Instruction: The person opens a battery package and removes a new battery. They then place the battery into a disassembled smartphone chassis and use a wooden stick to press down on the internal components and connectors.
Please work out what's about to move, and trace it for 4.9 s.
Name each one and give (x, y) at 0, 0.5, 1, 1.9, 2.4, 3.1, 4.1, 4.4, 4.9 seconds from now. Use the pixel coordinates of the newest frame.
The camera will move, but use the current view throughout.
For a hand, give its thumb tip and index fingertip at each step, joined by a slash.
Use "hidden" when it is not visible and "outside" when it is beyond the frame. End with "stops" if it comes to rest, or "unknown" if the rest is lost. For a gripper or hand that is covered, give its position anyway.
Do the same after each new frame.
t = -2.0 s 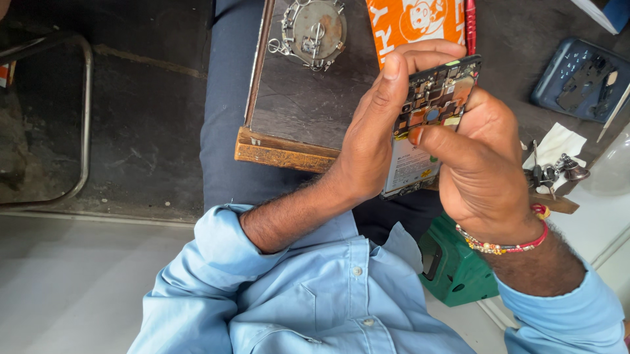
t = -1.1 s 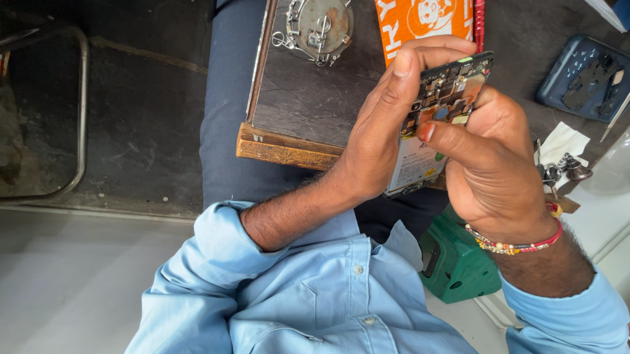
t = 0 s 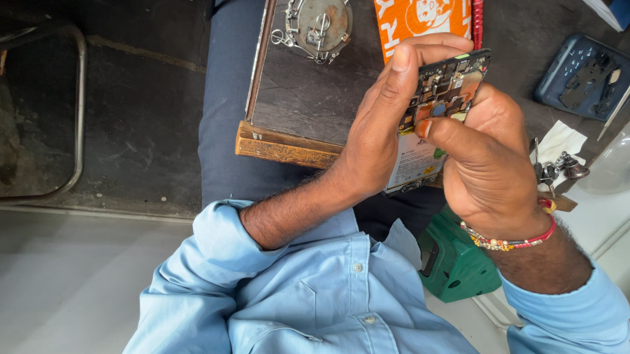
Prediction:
opened smartphone chassis with battery: (433, 121) (429, 126) (425, 122) (420, 122) (419, 121) (420, 127) (488, 145) (489, 153) (477, 153)
left hand: (393, 56)/(458, 68) (377, 47)/(452, 75) (374, 49)/(445, 76) (381, 57)/(447, 74) (381, 52)/(446, 75) (377, 52)/(444, 76) (484, 122)/(511, 49) (475, 130)/(515, 65) (458, 139)/(500, 85)
right hand: (431, 124)/(429, 99) (443, 132)/(458, 87) (436, 147)/(421, 121) (440, 143)/(422, 122) (435, 137)/(409, 123) (437, 157)/(414, 129) (461, 186)/(491, 141) (468, 192)/(506, 145) (458, 194)/(496, 150)

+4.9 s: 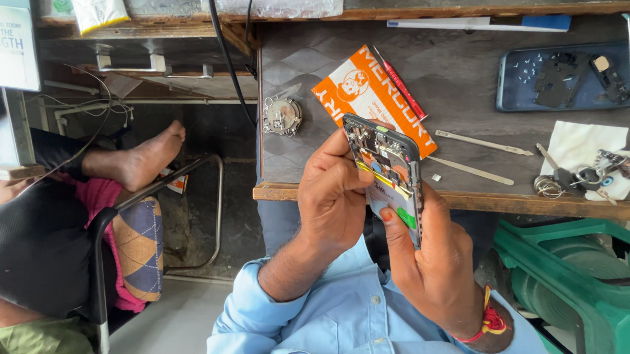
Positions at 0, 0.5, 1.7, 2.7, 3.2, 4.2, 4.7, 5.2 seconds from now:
left hand: (362, 174)/(380, 133) (361, 169)/(378, 133) (364, 173)/(377, 144) (373, 179)/(381, 142) (373, 178)/(380, 136) (369, 178)/(380, 143) (365, 177)/(378, 149) (372, 177)/(369, 131)

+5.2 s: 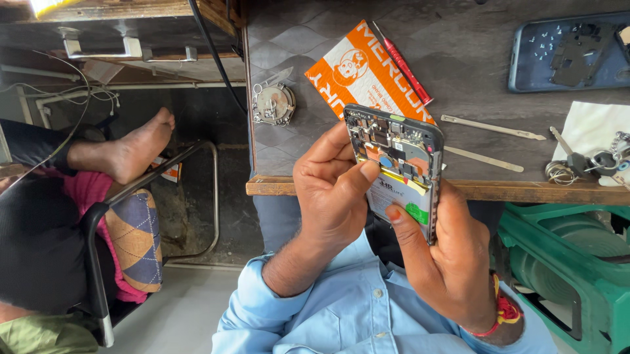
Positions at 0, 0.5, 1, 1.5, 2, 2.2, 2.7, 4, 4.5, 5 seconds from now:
opened smartphone chassis with battery: (395, 175) (395, 172) (395, 172) (394, 172) (399, 170) (399, 170) (393, 169) (320, 186) (323, 180) (320, 171)
left hand: (373, 167)/(370, 116) (371, 163)/(368, 116) (372, 163)/(364, 114) (372, 165)/(366, 114) (376, 163)/(373, 114) (373, 162)/(373, 118) (332, 147)/(366, 126) (259, 140)/(319, 121) (268, 133)/(327, 115) (273, 128)/(329, 112)
right hand: (396, 210)/(414, 169) (393, 207)/(411, 161) (390, 208)/(410, 162) (391, 208)/(410, 161) (394, 207)/(405, 166) (395, 208)/(407, 162) (407, 211)/(395, 161) (317, 236)/(317, 178) (316, 231)/(329, 173) (311, 230)/(329, 169)

